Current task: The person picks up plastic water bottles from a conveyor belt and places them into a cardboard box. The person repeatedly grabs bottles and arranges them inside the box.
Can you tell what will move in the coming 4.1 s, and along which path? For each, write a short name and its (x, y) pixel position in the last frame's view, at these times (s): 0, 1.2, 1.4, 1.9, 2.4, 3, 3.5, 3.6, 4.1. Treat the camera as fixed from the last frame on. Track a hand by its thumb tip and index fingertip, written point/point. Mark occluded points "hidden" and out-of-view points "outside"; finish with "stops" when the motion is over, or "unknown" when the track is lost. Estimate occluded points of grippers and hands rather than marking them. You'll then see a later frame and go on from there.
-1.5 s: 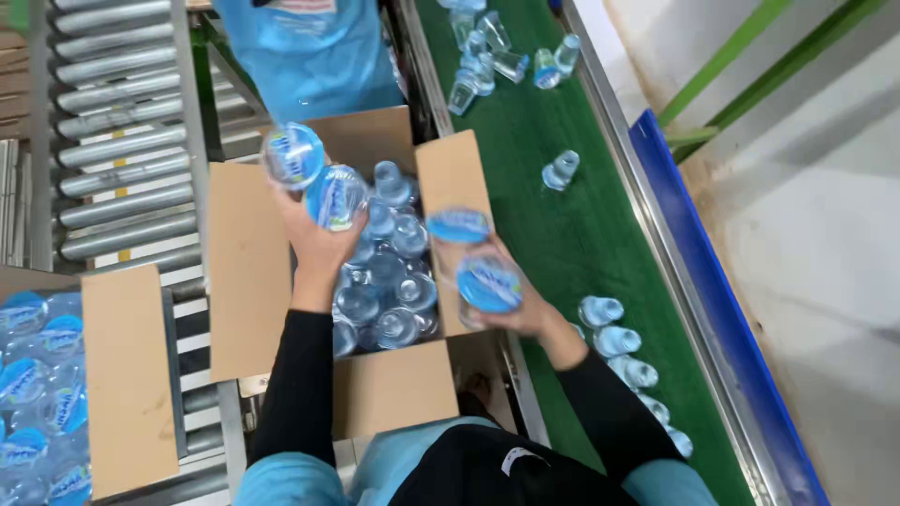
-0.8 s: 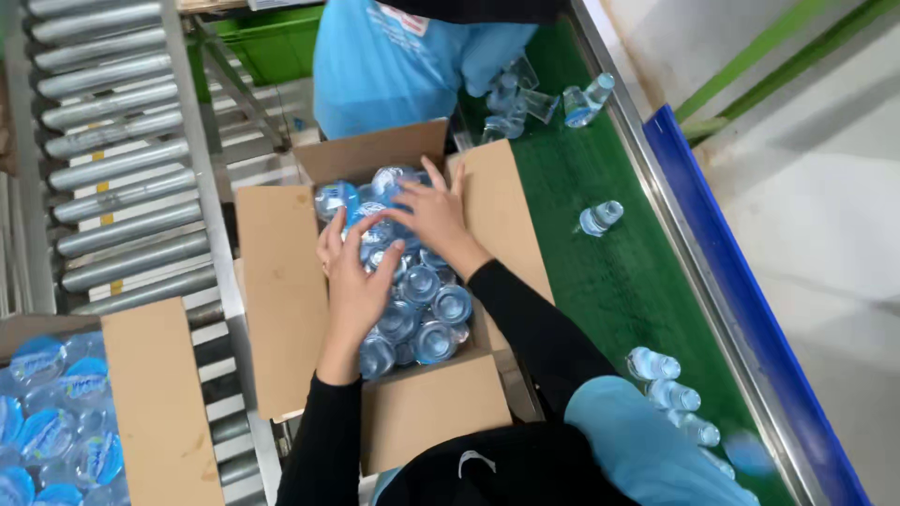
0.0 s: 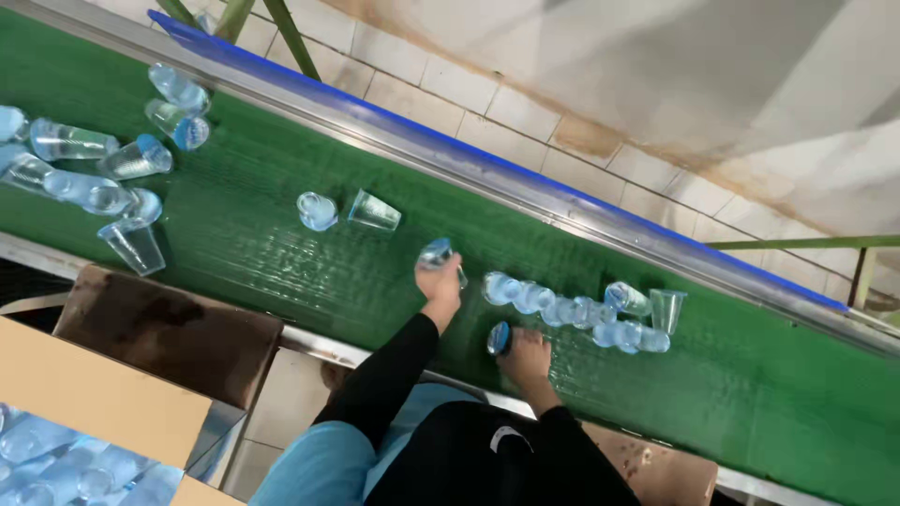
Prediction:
open cardboard box of water cups: (84, 443) (84, 443) (84, 443) (84, 443) (84, 443) (84, 443) (84, 443) (84, 443) outside
sealed water cups: (439, 260) outside hidden hidden hidden hidden hidden hidden hidden
sealed water cups: (502, 339) (82, 467) hidden hidden hidden hidden hidden hidden hidden
pair of sealed water cups: hidden (151, 374) (151, 374) (313, 313) (187, 445) hidden hidden hidden hidden
sealed water cups: hidden (405, 298) (405, 298) (511, 307) (286, 278) outside hidden hidden hidden
left hand: (460, 247)/(434, 261) outside outside (324, 320)/(308, 327) (248, 462)/(176, 450) outside outside outside outside
right hand: (498, 370)/(515, 343) (167, 484)/(63, 458) (281, 310)/(272, 288) (499, 322)/(518, 298) (291, 272)/(302, 260) (222, 493)/(153, 493) (48, 496)/outside (26, 495)/outside (120, 384)/(140, 382)

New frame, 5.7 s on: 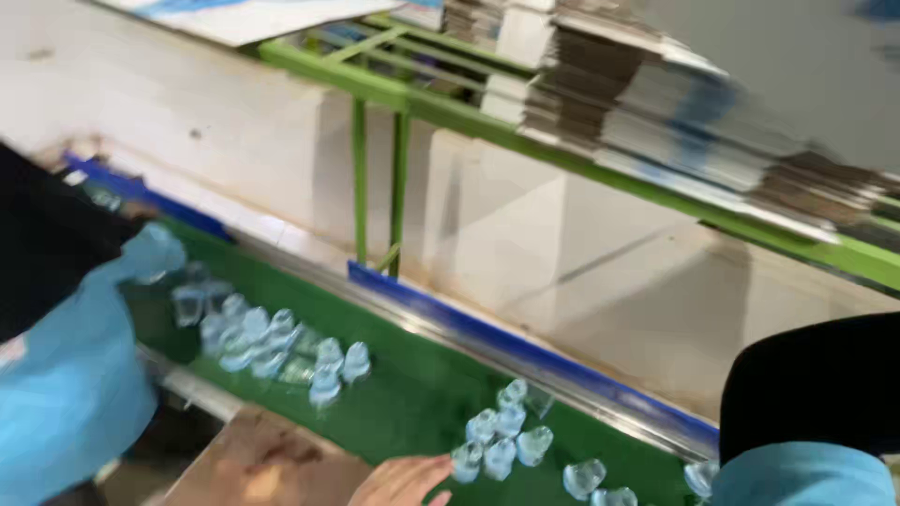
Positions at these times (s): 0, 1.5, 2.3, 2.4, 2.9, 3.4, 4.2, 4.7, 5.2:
pair of sealed water cups: hidden hidden hidden hidden hidden (466, 439) (516, 445) (216, 455) outside
pair of sealed water cups: hidden hidden hidden hidden hidden hidden (537, 466) (324, 386) outside
left hand: (438, 504)/(446, 483) outside outside outside outside outside (517, 485)/(515, 466) (249, 480)/(224, 483) outside
right hand: (799, 245)/(784, 216) (223, 393)/(138, 367) (281, 495)/(292, 478) (335, 495)/outside (285, 491)/(275, 427) outside (529, 492)/(535, 457) (361, 424)/(342, 384) outside

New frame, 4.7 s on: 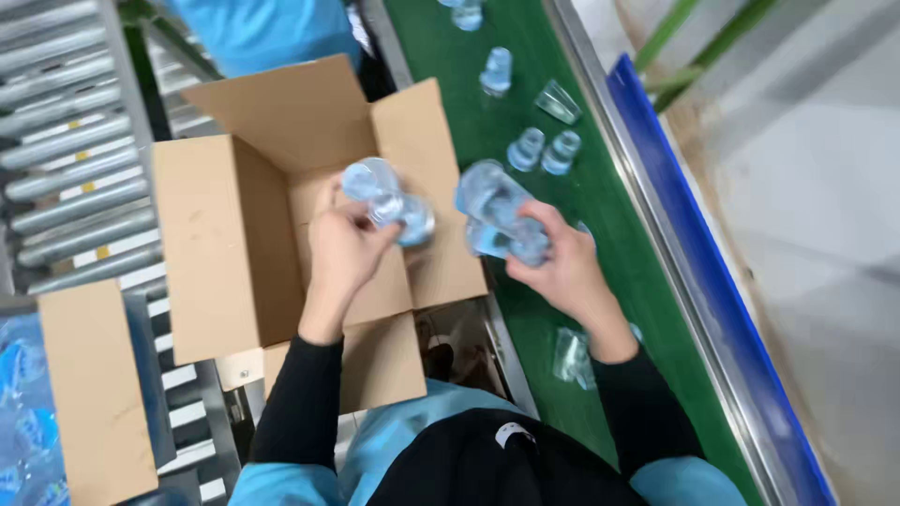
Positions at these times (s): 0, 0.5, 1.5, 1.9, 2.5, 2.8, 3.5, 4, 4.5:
pair of sealed water cups: (387, 201) (300, 200) (326, 212) stops
pair of sealed water cups: (499, 214) (351, 246) (383, 246) stops
pair of sealed water cups: hidden hidden (639, 298) (505, 266) (333, 270) stops
pair of sealed water cups: hidden hidden (669, 371) (625, 255) (388, 309) (396, 301) stops
pair of sealed water cups: hidden hidden hidden hidden hidden hidden (569, 270) (351, 325) (354, 311)
pair of sealed water cups: hidden hidden hidden hidden hidden hidden (603, 300) (459, 182) (378, 191)
left hand: (400, 239)/(383, 225) (327, 216)/(305, 198) (636, 324)/(641, 301) (503, 312)/(507, 271) (371, 284)/(351, 260) (454, 224)/(442, 203) (565, 301)/(564, 267) (355, 343)/(359, 312) (359, 348)/(355, 303)
right hand: (508, 271)/(519, 223) (363, 260)/(332, 225) (679, 361)/(675, 355) (635, 247)/(632, 261) (383, 321)/(375, 287) (564, 293)/(600, 279) (605, 280)/(647, 260) (462, 194)/(482, 151) (386, 213)/(394, 178)

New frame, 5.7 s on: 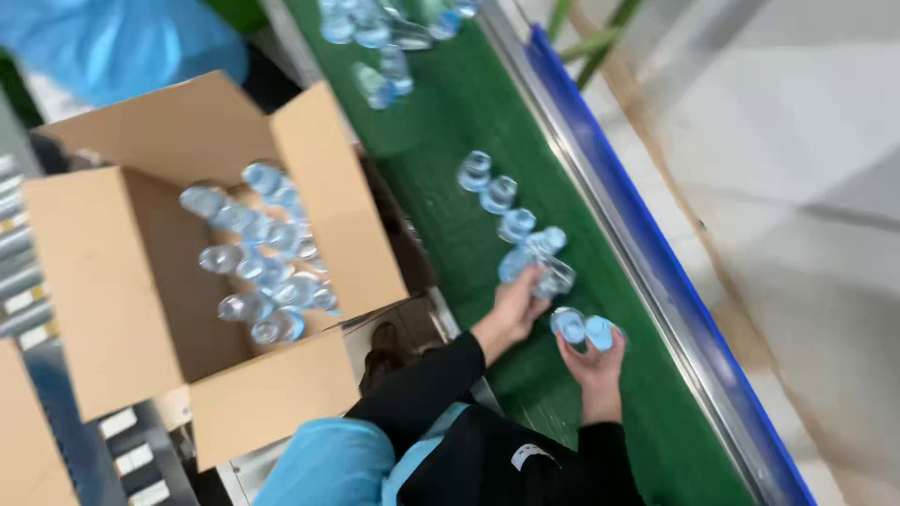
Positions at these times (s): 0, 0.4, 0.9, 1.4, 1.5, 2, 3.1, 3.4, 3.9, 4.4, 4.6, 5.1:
pair of sealed water cups: (537, 270) (211, 161) (265, 186) (252, 196) (252, 196) (252, 196) hidden hidden hidden hidden hidden hidden
pair of sealed water cups: (584, 329) (417, 224) (279, 190) hidden hidden hidden hidden hidden hidden hidden hidden hidden
pair of sealed water cups: hidden hidden hidden (558, 301) (567, 310) (588, 321) (251, 251) (244, 245) hidden hidden hidden hidden
pair of sealed water cups: hidden hidden hidden (611, 401) (623, 418) (628, 354) (273, 254) (296, 245) hidden hidden hidden hidden
pair of sealed water cups: hidden hidden hidden hidden hidden hidden hidden (477, 285) (495, 325) (376, 340) (4, 358) (72, 372)
pair of sealed water cups: hidden hidden hidden hidden hidden hidden hidden (535, 343) (574, 385) (474, 334) (263, 283) (287, 304)
left hand: (542, 268)/(542, 280) (265, 214)/(228, 171) (286, 227)/(265, 198) (542, 325)/(589, 302) (541, 311)/(570, 283) (590, 296)/(578, 316) (298, 263)/(301, 268) (434, 292)/(439, 279) (502, 320)/(510, 336) (401, 412)/(384, 336) (140, 400)/(70, 349) (134, 433)/(107, 376)
right hand: (618, 325)/(589, 328) (400, 291)/(416, 205) (307, 246)/(305, 180) (573, 407)/(629, 417) (593, 420)/(626, 435) (629, 344)/(601, 344) (300, 285)/(290, 264) (520, 334)/(522, 327) (583, 402)/(576, 384) (449, 397)/(455, 333) (299, 360)/(288, 304) (312, 334)/(302, 289)

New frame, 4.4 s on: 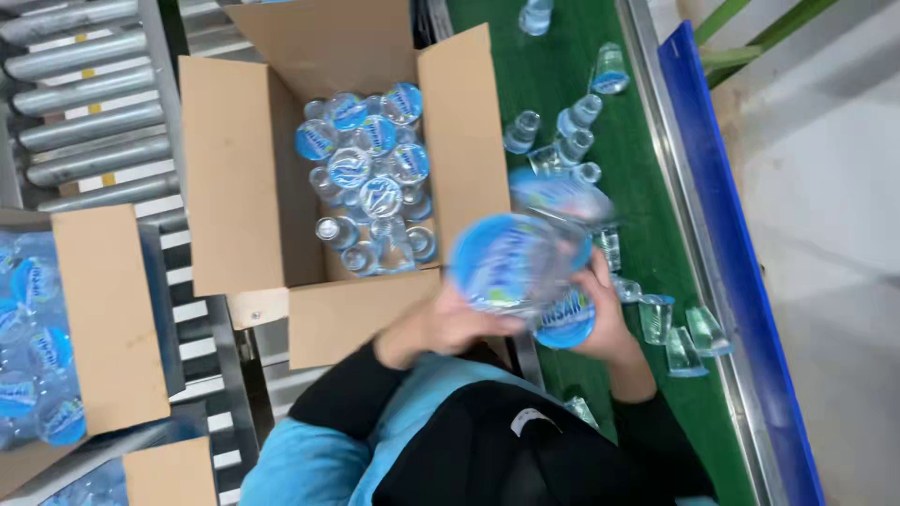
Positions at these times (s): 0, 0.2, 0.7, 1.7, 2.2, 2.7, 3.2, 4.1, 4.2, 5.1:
pair of sealed water cups: (520, 253) (208, 180) (229, 219) (277, 169) (352, 259) hidden hidden hidden hidden hidden
pair of sealed water cups: (565, 288) (377, 193) (401, 216) hidden hidden hidden hidden hidden hidden hidden
pair of sealed water cups: hidden hidden hidden hidden hidden hidden (642, 307) (338, 154) (341, 157) (334, 169)
pair of sealed water cups: hidden hidden hidden hidden hidden (729, 378) (687, 414) (382, 140) (384, 145) (408, 151)
left hand: (519, 328)/(520, 255) (288, 257)/(245, 194) (263, 291)/(247, 234) (345, 212)/(277, 161) (414, 311)/(411, 287) (585, 369)/(605, 347) (634, 351)/(639, 320) (379, 176)/(350, 159) (386, 190)/(353, 155) (614, 225)/(610, 201)
right hand: (525, 342)/(546, 284) (392, 273)/(393, 220) (419, 249)/(420, 205) (361, 201)/(364, 171) (570, 112)/(576, 75) (772, 327)/(794, 311) (662, 428)/(705, 416) (388, 155)/(379, 107) (398, 178)/(379, 124) (649, 231)/(677, 215)

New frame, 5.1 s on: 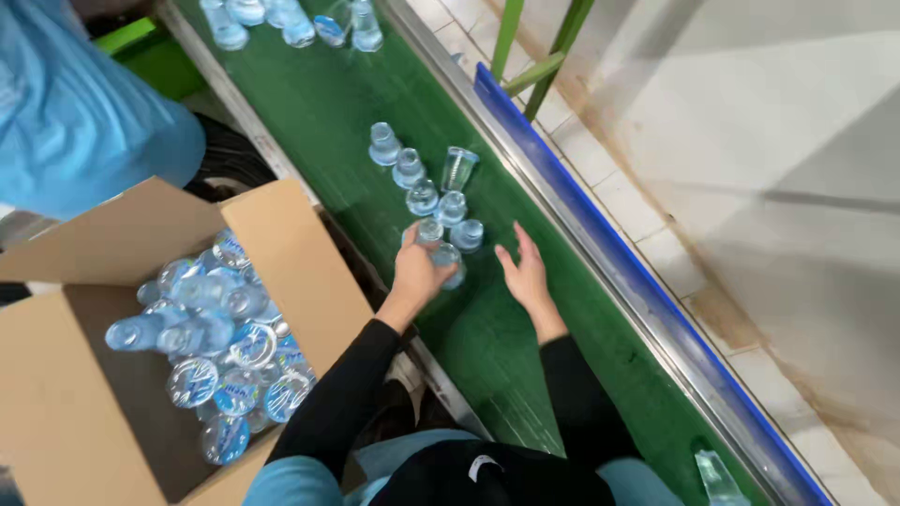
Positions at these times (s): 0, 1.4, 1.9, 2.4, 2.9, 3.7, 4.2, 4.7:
pair of sealed water cups: (439, 249) (197, 404) (197, 404) hidden hidden hidden hidden hidden
pair of sealed water cups: hidden (472, 261) (468, 327) outside (217, 453) (249, 429) stops
sealed water cups: hidden (570, 338) (526, 281) (177, 277) (197, 263) (197, 263) (197, 263) hidden
pair of sealed water cups: hidden hidden hidden hidden hidden (414, 277) (354, 237) (141, 290)
pair of sealed water cups: hidden hidden hidden hidden hidden (509, 297) (485, 244) (231, 268)
left hand: (456, 272)/(446, 250) (506, 303)/(477, 262) (483, 361)/(472, 325) outside outside/(173, 478) (422, 270)/(423, 273) (371, 259)/(366, 245) (203, 321)/(155, 305)
right hand: (498, 258)/(517, 231) (558, 334)/(561, 321) (525, 290)/(511, 276) (172, 291)/(121, 278) (309, 421)/(276, 398) (506, 290)/(506, 301) (479, 264)/(488, 250) (222, 301)/(249, 253)

